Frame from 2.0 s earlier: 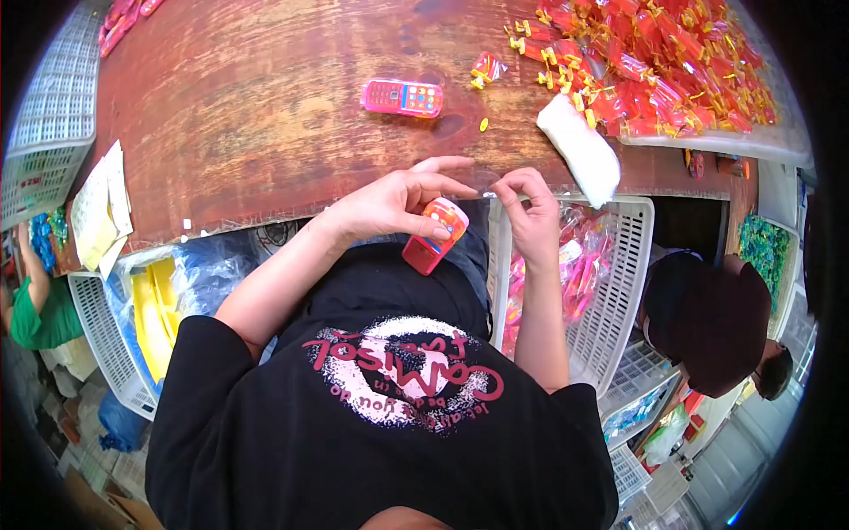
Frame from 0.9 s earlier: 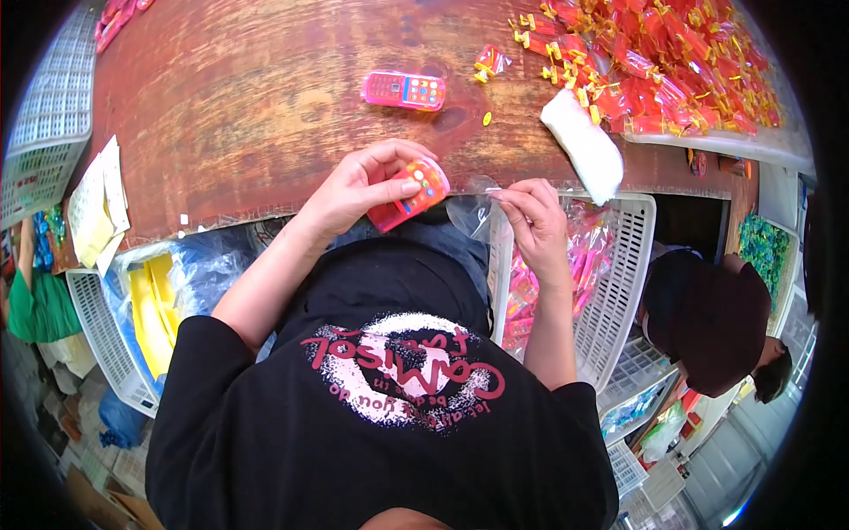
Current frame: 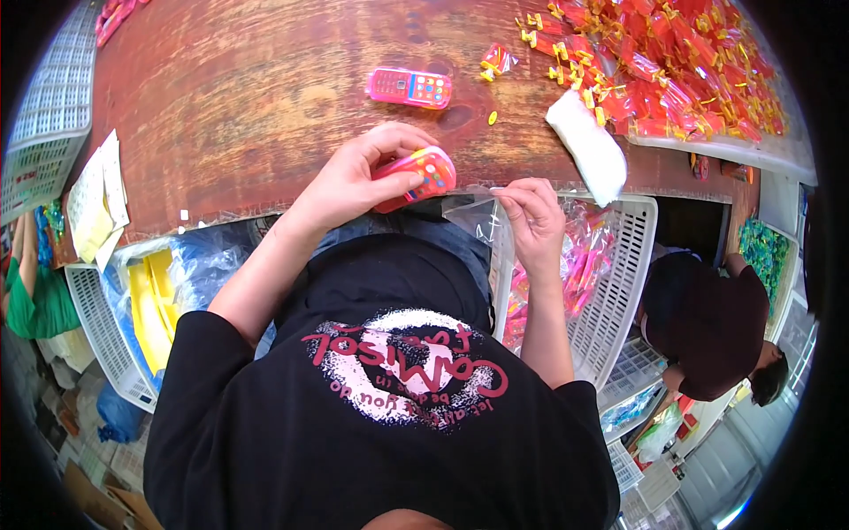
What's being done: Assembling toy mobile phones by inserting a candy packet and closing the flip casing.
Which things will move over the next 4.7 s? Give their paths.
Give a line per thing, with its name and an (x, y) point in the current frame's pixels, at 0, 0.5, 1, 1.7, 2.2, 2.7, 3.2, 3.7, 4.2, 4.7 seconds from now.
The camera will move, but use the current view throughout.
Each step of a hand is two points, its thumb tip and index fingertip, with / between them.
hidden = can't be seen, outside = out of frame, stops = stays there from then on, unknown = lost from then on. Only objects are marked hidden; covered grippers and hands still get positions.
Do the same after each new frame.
pink toy flip phone: (414, 179) (423, 217) (432, 214) (417, 206) (417, 219) (437, 203) (477, 180) (555, 202) hidden hidden
pink toy flip phone: (409, 87) (409, 87) (409, 87) (409, 87) (409, 87) (409, 87) (409, 87) (409, 87) (417, 106) (425, 151)
small clear plastic bag: (478, 219) (477, 229) (477, 230) (469, 231) (462, 229) (486, 152) (513, 161) (542, 208) hidden hidden
left hand: (423, 176)/(432, 152) (427, 222)/(443, 200) (442, 217)/(455, 196) (421, 216)/(435, 193) (420, 227)/(435, 205) (441, 208)/(432, 191) (451, 220)/(460, 163) (477, 228)/(492, 200) (417, 107)/(416, 78) (432, 155)/(437, 129)
right hand: (502, 196)/(503, 193) (487, 217)/(490, 207) (502, 208)/(504, 199) (484, 213)/(485, 204) (474, 214)/(474, 202) (488, 214)/(490, 211) (460, 205)/(460, 185) (519, 225)/(529, 208) (602, 182)/(605, 176) (626, 168)/(631, 169)

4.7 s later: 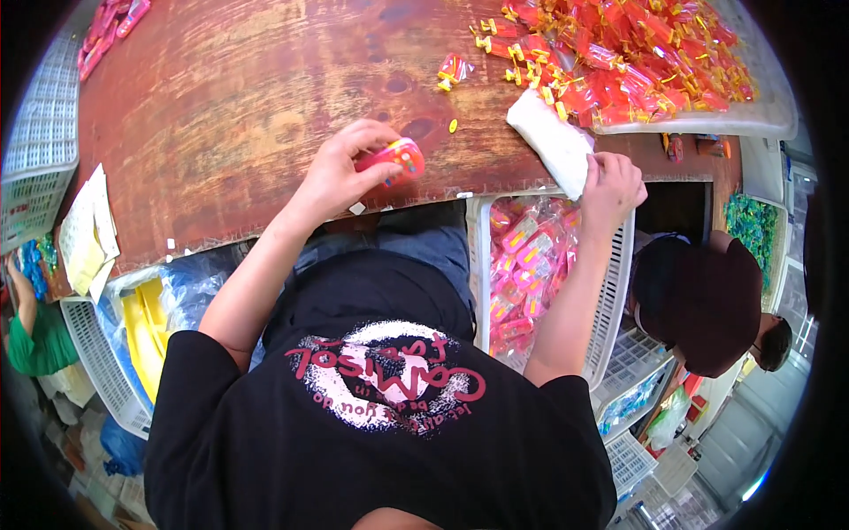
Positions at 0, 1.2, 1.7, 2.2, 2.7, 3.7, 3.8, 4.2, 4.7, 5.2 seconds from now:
pink toy flip phone: (387, 166) (408, 182) (356, 123) (349, 119) (372, 196) (384, 172) (386, 170) (398, 208) (412, 200) (462, 186)
small clear plastic bag: hidden (422, 144) (437, 172) (442, 180) (439, 158) (450, 177) (448, 181) (445, 217) (473, 154) (500, 172)
small clear plastic bag: hidden hidden (392, 105) (393, 84) (490, 103) stops
left hand: (395, 169)/(398, 143) (424, 175)/(419, 139) (349, 101)/(361, 81) (344, 95)/(343, 70) (383, 192)/(399, 151) (394, 166)/(396, 151) (393, 168)/(394, 152) (404, 213)/(410, 191) (419, 202)/(412, 188) (431, 220)/(436, 164)
right hand: (592, 158)/(597, 158) (494, 90)/(491, 79) (453, 169)/(450, 162) (462, 167)/(457, 167) (461, 146)/(458, 143) (477, 172)/(474, 169) (475, 176)/(473, 172) (458, 204)/(458, 192) (484, 200)/(482, 193) (443, 208)/(446, 184)

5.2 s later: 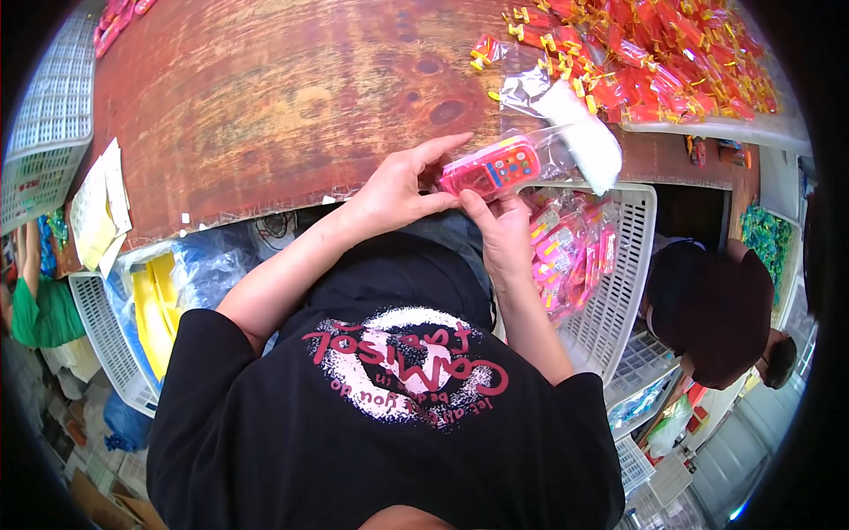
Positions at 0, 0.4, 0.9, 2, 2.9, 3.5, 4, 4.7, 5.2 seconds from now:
pink toy flip phone: (491, 171) (540, 202) hidden hidden hidden hidden hidden hidden hidden
pink toy flip phone: hidden hidden outside (370, 108) (412, 199) (413, 216) (412, 206) (409, 198) (424, 186)
small clear plastic bag: (531, 159) (535, 202) hidden hidden hidden hidden hidden hidden hidden
small clear plastic bag: (523, 91) (523, 91) (523, 91) (525, 92) (461, 180) (473, 188) (478, 187) (457, 215) (493, 166)
left hand: (458, 203)/(466, 147) (485, 206)/(490, 191) (441, 5)/outside (366, 89)/(379, 80) (419, 215)/(452, 173) (419, 232)/(455, 169) (421, 220)/(449, 164) (416, 212)/(428, 181) (432, 202)/(436, 174)
right hand: (471, 191)/(475, 168) (475, 218)/(473, 204) (574, 236)/(572, 219) (511, 116)/(527, 97) (466, 184)/(466, 159) (478, 157)/(482, 145) (497, 169)/(492, 170) (472, 204)/(470, 191) (508, 189)/(517, 174)

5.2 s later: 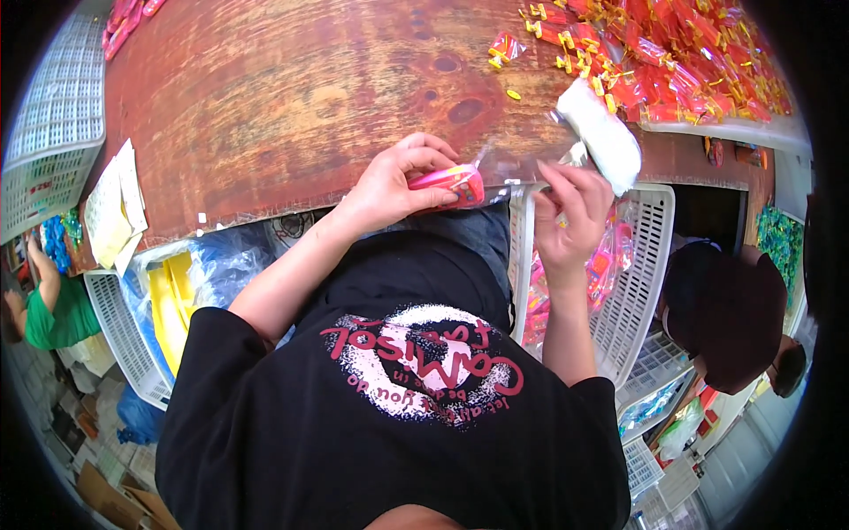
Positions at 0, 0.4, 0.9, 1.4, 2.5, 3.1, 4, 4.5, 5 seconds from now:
pink toy flip phone: (444, 188) (473, 181) (505, 185) hidden hidden hidden hidden hidden hidden
pink toy flip phone: hidden hidden hidden hidden outside (464, 131) (548, 191) (502, 224) (490, 220)
small clear plastic bag: (515, 170) (540, 148) (551, 171) (599, 220) hidden hidden hidden hidden hidden
small clear plastic bag: hidden hidden hidden hidden hidden hidden (566, 181) (527, 195) (519, 201)
left hand: (452, 203)/(456, 174) (472, 200)/(470, 159) (469, 212)/(487, 163) (476, 161)/(491, 134) outside (432, 118)/(440, 104) (518, 196)/(539, 174) (484, 234)/(509, 195) (478, 226)/(504, 184)
right hand: (528, 192)/(537, 176) (507, 180)/(505, 167) (510, 188)/(511, 167) (599, 242)/(589, 227) (497, 147)/(504, 128) (612, 143)/(619, 143) (579, 199)/(591, 195) (527, 178)/(534, 181) (531, 189)/(530, 192)

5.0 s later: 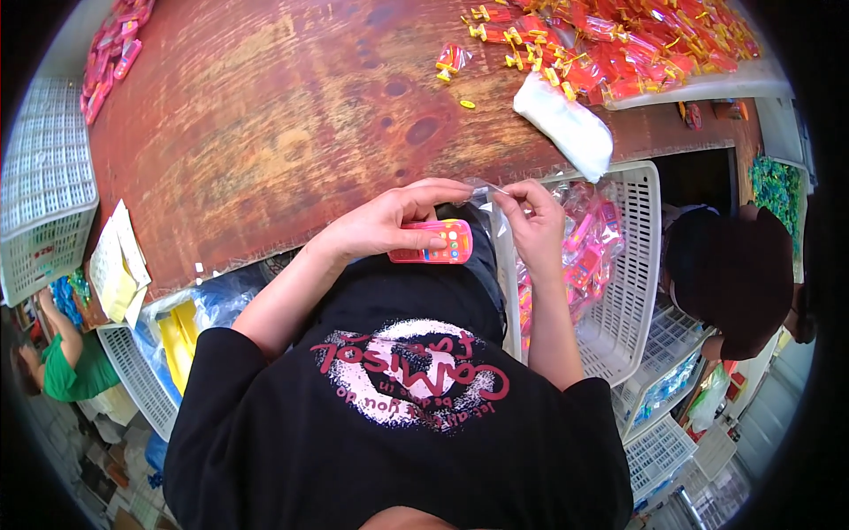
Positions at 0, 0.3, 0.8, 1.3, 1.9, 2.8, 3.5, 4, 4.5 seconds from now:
pink toy flip phone: (431, 242) (405, 181) (410, 207) (414, 225) (396, 211) (418, 271) (399, 202) (397, 221) (388, 215)
small clear plastic bag: (488, 209) (472, 204) (465, 228) (467, 233) (460, 230) (455, 218) (458, 211) (455, 230) (446, 230)
left hand: (448, 242)/(470, 196) (413, 183)/(417, 163) (417, 214)/(425, 190) (421, 235)/(435, 211) (404, 218)/(407, 194) (425, 281)/(454, 245) (405, 207)/(411, 185) (405, 229)/(411, 205) (396, 221)/(400, 196)
right hand: (501, 194)/(502, 197) (495, 206)/(497, 199) (484, 217)/(483, 204) (483, 220)/(484, 211) (482, 221)/(482, 208) (471, 217)/(470, 204) (484, 212)/(480, 202) (472, 218)/(467, 207) (467, 223)/(461, 211)

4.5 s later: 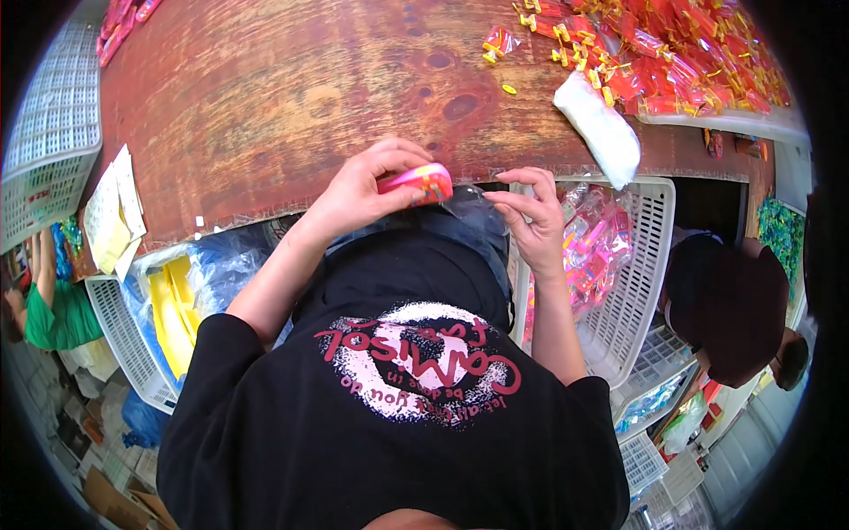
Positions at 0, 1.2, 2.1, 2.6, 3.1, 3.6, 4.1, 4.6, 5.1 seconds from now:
pink toy flip phone: (414, 187) (442, 218) (475, 189) (492, 184) (510, 188) hidden hidden hidden hidden
small clear plastic bag: (471, 212) (488, 218) (533, 161) (544, 164) (515, 184) (589, 239) hidden hidden hidden
left hand: (422, 194)/(429, 169) (449, 224)/(470, 191) (470, 197)/(471, 167) (465, 209)/(472, 160) (462, 212)/(465, 198) (445, 201)/(455, 186) (357, 133)/(357, 113) (232, 90)/(199, 72) (236, 101)/(209, 82)
right hand: (493, 208)/(489, 194) (494, 209)/(492, 194) (501, 194)/(496, 182) (518, 174)/(513, 157) (481, 208)/(472, 196) (599, 248)/(585, 255) (602, 210)/(594, 195) (369, 24)/(366, 3) outside

